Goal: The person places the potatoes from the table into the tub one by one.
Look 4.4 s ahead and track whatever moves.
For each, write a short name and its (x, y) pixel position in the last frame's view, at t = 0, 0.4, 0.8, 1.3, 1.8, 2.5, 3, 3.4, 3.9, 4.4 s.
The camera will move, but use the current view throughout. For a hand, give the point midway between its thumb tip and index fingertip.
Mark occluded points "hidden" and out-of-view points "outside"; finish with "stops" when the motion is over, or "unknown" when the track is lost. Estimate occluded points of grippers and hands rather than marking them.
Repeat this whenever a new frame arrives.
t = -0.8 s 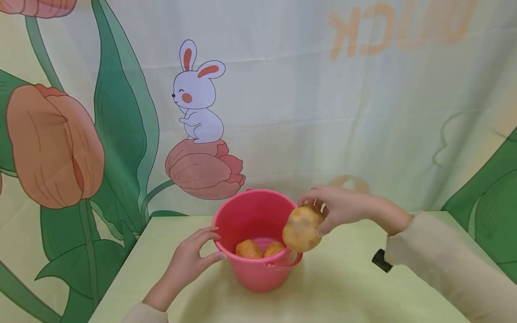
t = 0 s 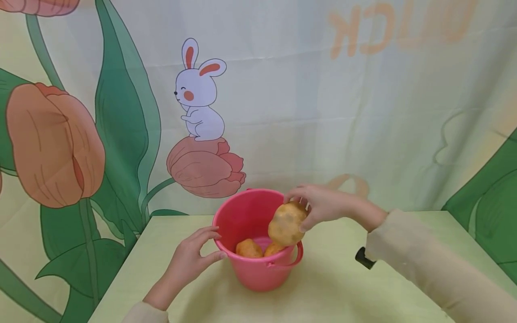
large yellow potato: (288, 224) (285, 221) (281, 220) (279, 218) (277, 219) (275, 219) (275, 217) (274, 218) (273, 220) (262, 234)
right hand: (290, 213) (286, 212) (282, 211) (279, 211) (277, 213) (274, 213) stops

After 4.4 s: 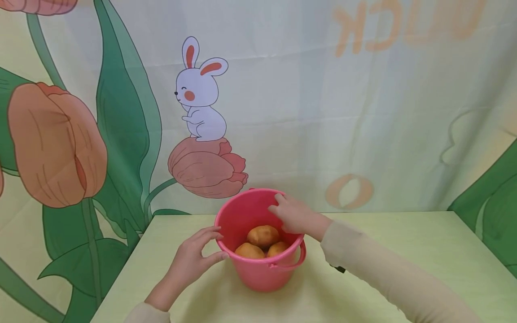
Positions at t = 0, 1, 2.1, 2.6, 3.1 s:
right hand: (274, 217) (274, 214) (281, 205) (288, 202) (295, 201)

